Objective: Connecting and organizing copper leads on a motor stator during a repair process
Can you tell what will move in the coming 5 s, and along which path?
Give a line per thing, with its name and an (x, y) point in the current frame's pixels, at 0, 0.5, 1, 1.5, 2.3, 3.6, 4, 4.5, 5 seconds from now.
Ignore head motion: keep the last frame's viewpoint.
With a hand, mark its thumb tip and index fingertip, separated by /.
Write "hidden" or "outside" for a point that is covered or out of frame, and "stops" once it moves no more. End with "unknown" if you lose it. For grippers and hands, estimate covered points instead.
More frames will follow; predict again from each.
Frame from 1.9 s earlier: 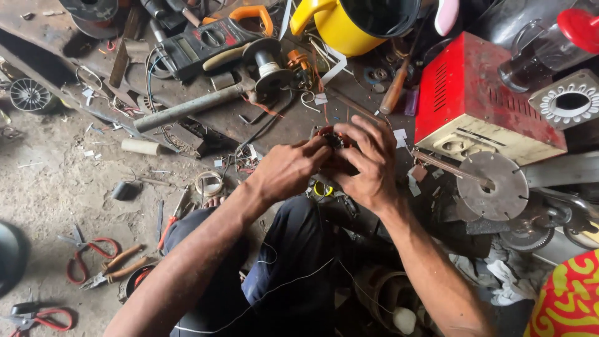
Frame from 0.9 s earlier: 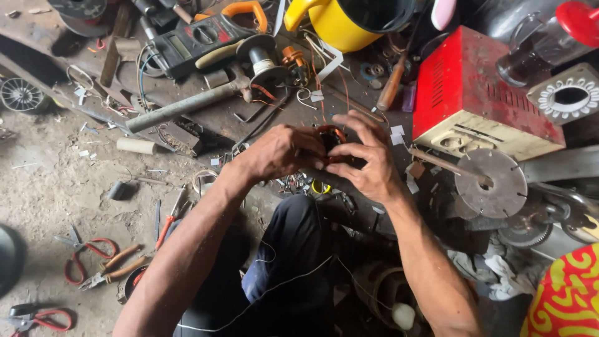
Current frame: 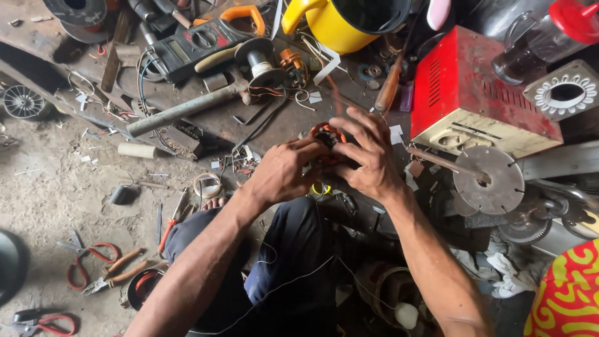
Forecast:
left hand: (318, 170)/(328, 155) (322, 171)/(326, 159) (327, 164)/(326, 160) (293, 146)/(290, 124) (319, 176)/(325, 144) (332, 174)/(329, 152) (327, 174)/(322, 137) (272, 173)/(267, 146) (230, 197)/(226, 181)
right hand: (327, 160)/(331, 151) (318, 165)/(331, 154) (329, 161)/(331, 153) (320, 168)/(328, 152) (341, 158)/(343, 157) (354, 164)/(355, 162) (384, 169)/(386, 166) (398, 224)/(403, 219) (377, 218)/(381, 214)

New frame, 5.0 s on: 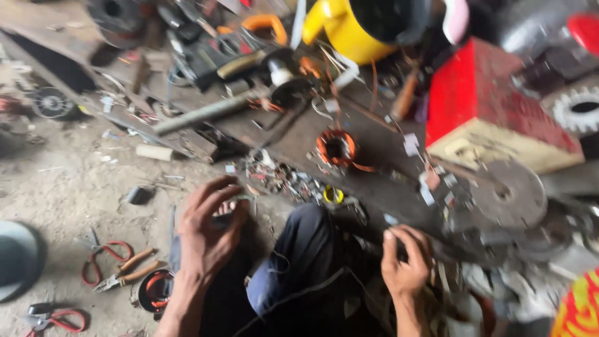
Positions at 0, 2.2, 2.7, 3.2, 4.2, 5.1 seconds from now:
left hand: (246, 209)/(243, 193) outside outside (147, 1)/outside (254, 60)/(250, 46) (217, 75)/(213, 62)

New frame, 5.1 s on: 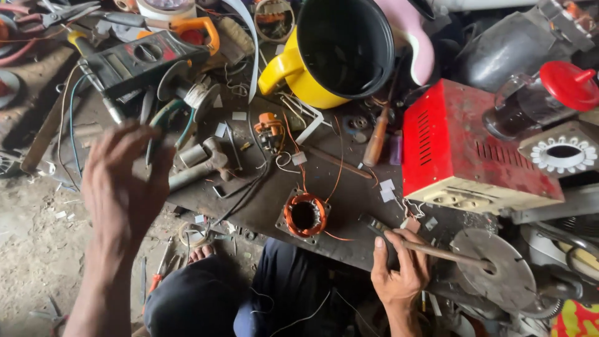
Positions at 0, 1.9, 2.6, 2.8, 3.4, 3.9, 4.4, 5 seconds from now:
thin dark metal blade: (144, 279) (143, 283) (99, 284) (63, 308) (358, 303) (341, 284) (343, 274) (341, 290)
left hand: (168, 147)/(162, 134) (150, 295)/(147, 290) (128, 291)/(125, 295) (102, 318)/(106, 312) (302, 277)/(309, 252) (316, 255)/(305, 242) (318, 253)/(315, 248) (317, 255)/(314, 247)

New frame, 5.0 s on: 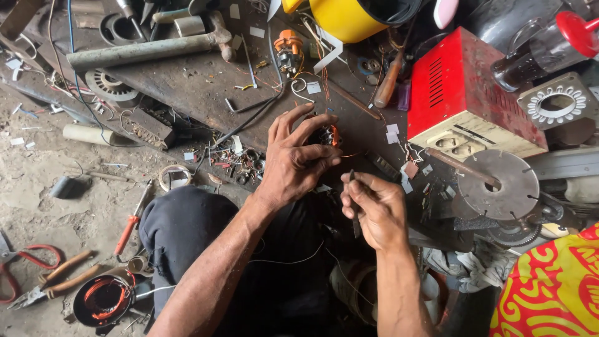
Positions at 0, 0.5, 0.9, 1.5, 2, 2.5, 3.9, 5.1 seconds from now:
thin dark metal blade: (355, 204) (348, 192) (347, 194) (358, 198) (347, 195) (352, 196) (365, 198) (354, 186)
right hand: (354, 183)/(345, 173) (346, 171)/(346, 161) (348, 171)/(347, 162) (363, 175)/(360, 163) (349, 173)/(349, 162) (356, 172)/(355, 164) (367, 179)/(368, 165) (350, 167)/(350, 158)

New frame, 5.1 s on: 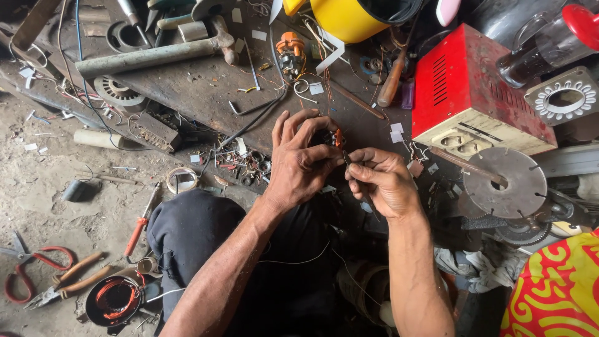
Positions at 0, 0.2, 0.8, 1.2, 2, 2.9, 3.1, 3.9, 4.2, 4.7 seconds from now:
thin dark metal blade: (358, 184) (360, 189) (367, 191) (389, 165) (386, 150) stops
short yellow wire sleeve: hidden hidden hidden hidden hidden hidden hidden hidden (277, 169) (282, 222)
left hand: (346, 160)/(340, 159) (345, 159)/(341, 158) (346, 159)/(342, 158) (347, 159)/(341, 157) (347, 159)/(342, 156) (179, 284)/(166, 265) (177, 283)/(169, 263) (172, 280)/(162, 263) (221, 274)/(216, 266) (273, 232)/(275, 232)
right hand: (353, 166)/(352, 157) (354, 167)/(353, 158) (366, 168)/(363, 159) (391, 149)/(397, 138) (366, 164)/(370, 159) (312, 223)/(315, 219) (284, 183)/(279, 181) (278, 125)/(277, 121) (284, 170)/(284, 165) (291, 217)/(295, 214)

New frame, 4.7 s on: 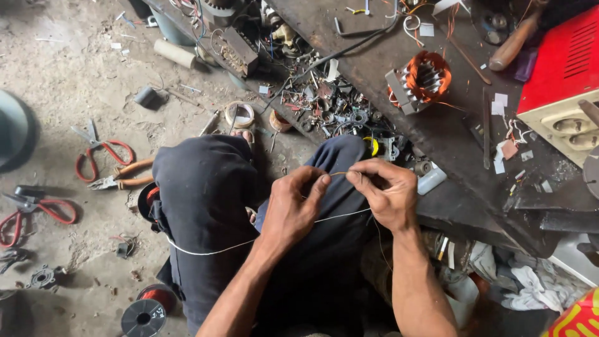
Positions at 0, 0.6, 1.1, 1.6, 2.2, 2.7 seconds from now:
short yellow wire sleeve: (338, 174) (341, 171) (337, 180) (343, 199) (320, 190) hidden
left hand: (327, 179)/(328, 181) (336, 174)/(344, 165) (336, 185)/(337, 185) (336, 204)/(339, 210) (312, 205)/(320, 204) (117, 202)/(123, 193)
right hand: (348, 172)/(352, 170) (346, 177)/(344, 177) (340, 176)/(342, 174) (350, 190)/(351, 197) (367, 111)/(420, 33) (298, 157)/(290, 131)

